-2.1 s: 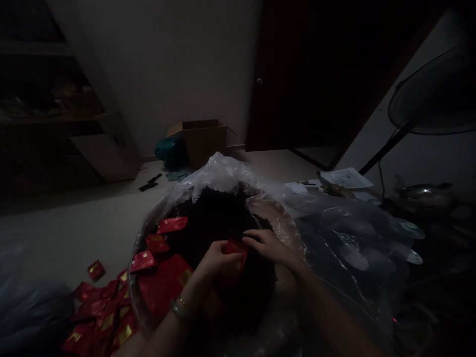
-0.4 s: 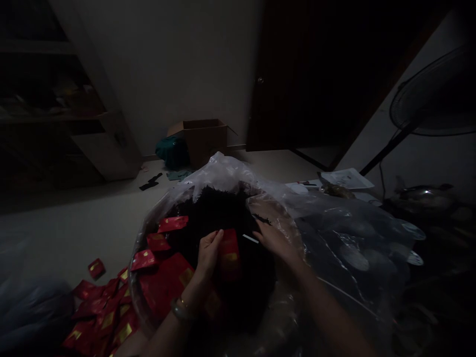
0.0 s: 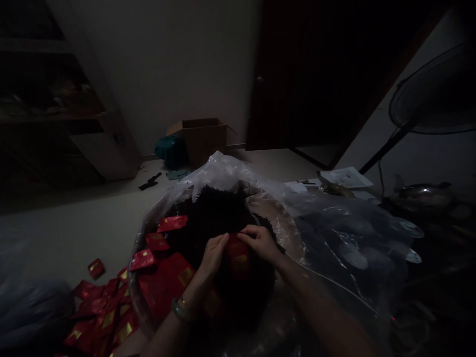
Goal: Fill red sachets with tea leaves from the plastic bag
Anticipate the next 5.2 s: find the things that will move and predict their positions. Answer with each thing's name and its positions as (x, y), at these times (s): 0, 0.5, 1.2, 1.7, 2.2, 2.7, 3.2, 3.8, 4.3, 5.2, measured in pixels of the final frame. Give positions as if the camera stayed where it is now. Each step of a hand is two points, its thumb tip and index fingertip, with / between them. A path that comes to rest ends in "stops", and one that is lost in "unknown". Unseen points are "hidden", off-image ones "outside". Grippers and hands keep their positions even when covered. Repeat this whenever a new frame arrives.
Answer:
red sachet with gold label: hidden hidden hidden hidden (216, 263) (224, 256) (227, 262) (224, 248) (228, 243) (234, 248)
red sachet with gold label: hidden hidden hidden hidden hidden hidden hidden (188, 284) (181, 271) (181, 271)
left hand: (231, 233)/(231, 248) (230, 235)/(233, 243) (219, 262)/(218, 259) (202, 271)/(208, 264) (217, 238)/(216, 236) (221, 248)/(220, 230) (224, 248)/(224, 233) (190, 249)/(191, 239) (218, 246)/(221, 244) (229, 254)/(228, 238)
right hand: (236, 234)/(238, 240) (239, 234)/(237, 239) (234, 251)/(229, 240) (217, 315)/(215, 287) (225, 257)/(225, 255) (229, 243)/(227, 228) (231, 242)/(225, 237) (240, 234)/(241, 240) (230, 246)/(230, 242) (233, 254)/(227, 255)

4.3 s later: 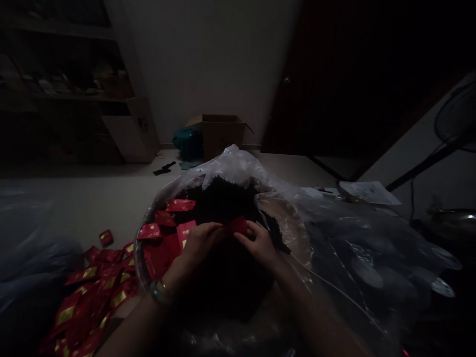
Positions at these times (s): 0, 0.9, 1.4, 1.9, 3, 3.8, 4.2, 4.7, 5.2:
red sachet with gold label: (233, 229) (239, 235) (238, 238) (234, 238) (218, 225) (218, 225) (218, 225) (221, 228) (231, 239)
left hand: (223, 230)/(226, 229) (232, 240)/(234, 225) (230, 243)/(237, 227) (232, 244)/(234, 230) (222, 233)/(219, 217) (221, 232)/(217, 217) (222, 233)/(218, 217) (222, 236)/(220, 218) (231, 248)/(232, 229)
right hand: (235, 232)/(235, 229) (238, 237)/(231, 239) unknown

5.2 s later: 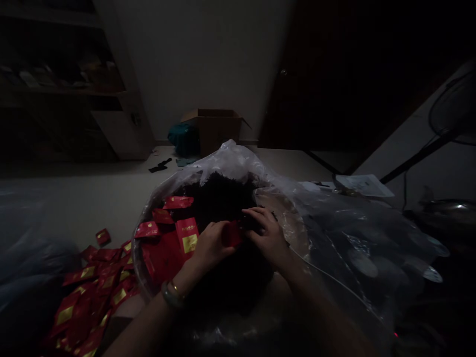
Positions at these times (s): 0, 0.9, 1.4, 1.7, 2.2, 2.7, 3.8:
red sachet with gold label: (231, 235) (230, 233) (219, 224) (218, 225) (213, 221) (211, 220) (219, 220)
left hand: (231, 244)/(231, 225) (232, 244)/(230, 225) (227, 233)/(218, 215) (226, 233)/(218, 215) (222, 228)/(214, 212) (219, 225)/(211, 208) (219, 229)/(220, 208)
right hand: (245, 227)/(241, 212) (240, 229)/(236, 219) (255, 308)/(242, 270) (248, 310)/(230, 269) (232, 214)/(236, 205) (222, 207)/(221, 199) (229, 203)/(227, 198)

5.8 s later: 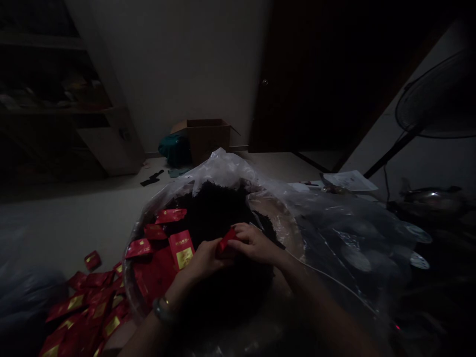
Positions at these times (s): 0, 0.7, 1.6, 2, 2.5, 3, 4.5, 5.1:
red sachet with gold label: (227, 245) (225, 250) (225, 252) (223, 251) (218, 252) (221, 255) (221, 266) (220, 271)
black corded heat sealer: hidden hidden hidden hidden (262, 234) (242, 237) (238, 239) (240, 242)
right hand: (226, 242)/(234, 254) (231, 245)/(227, 248) (229, 234)/(232, 237) (233, 229)/(233, 232) (259, 242)/(258, 231) (236, 237)/(232, 234) (233, 242)/(231, 242) (231, 246)/(228, 243)

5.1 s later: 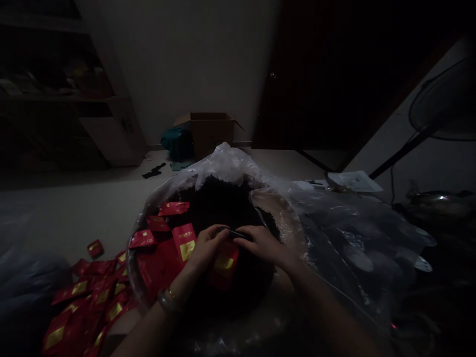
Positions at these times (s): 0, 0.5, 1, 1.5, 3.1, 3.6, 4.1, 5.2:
red sachet with gold label: (224, 264) (224, 264) (225, 264) (215, 247) (229, 230) (176, 211) hidden hidden
red sachet with gold label: (185, 243) (185, 243) (185, 243) (185, 243) (185, 243) (185, 243) (192, 253) (207, 252)
black corded heat sealer: (244, 237) (244, 236) (244, 236) (258, 222) hidden (262, 235) stops
left hand: (229, 230)/(230, 229) (229, 230)/(230, 229) (229, 230)/(230, 229) (223, 225)/(221, 222) (211, 217)/(211, 224) unknown
right hand: (234, 240)/(231, 237) (234, 239)/(231, 241) (234, 239)/(232, 241) (248, 224)/(248, 218) (233, 228)/(230, 226) (228, 265)/(230, 205) (229, 256)/(218, 245) (216, 257)/(213, 237)

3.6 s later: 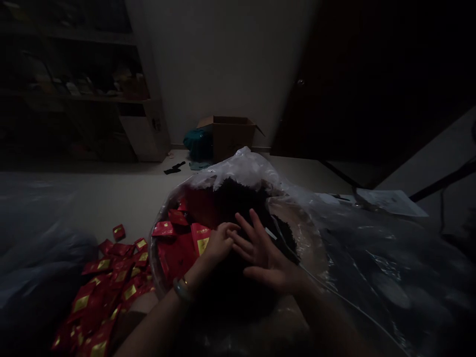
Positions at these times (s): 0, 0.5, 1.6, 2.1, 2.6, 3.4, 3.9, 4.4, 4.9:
red sachet with gold label: (202, 239) (208, 249) (223, 250) (226, 244) (222, 248) (237, 244) (249, 276) (226, 287) (221, 297)
red sachet with gold label: hidden hidden hidden hidden hidden (220, 259) (222, 261) (207, 246) (207, 246)
right hand: (248, 265)/(252, 207) (245, 258)/(235, 246) (230, 257)/(229, 237) (232, 253)/(230, 235) (229, 256)/(225, 246) (243, 240)/(238, 243) (243, 250)/(239, 225) (239, 263)/(242, 261) (240, 286)/(236, 283)

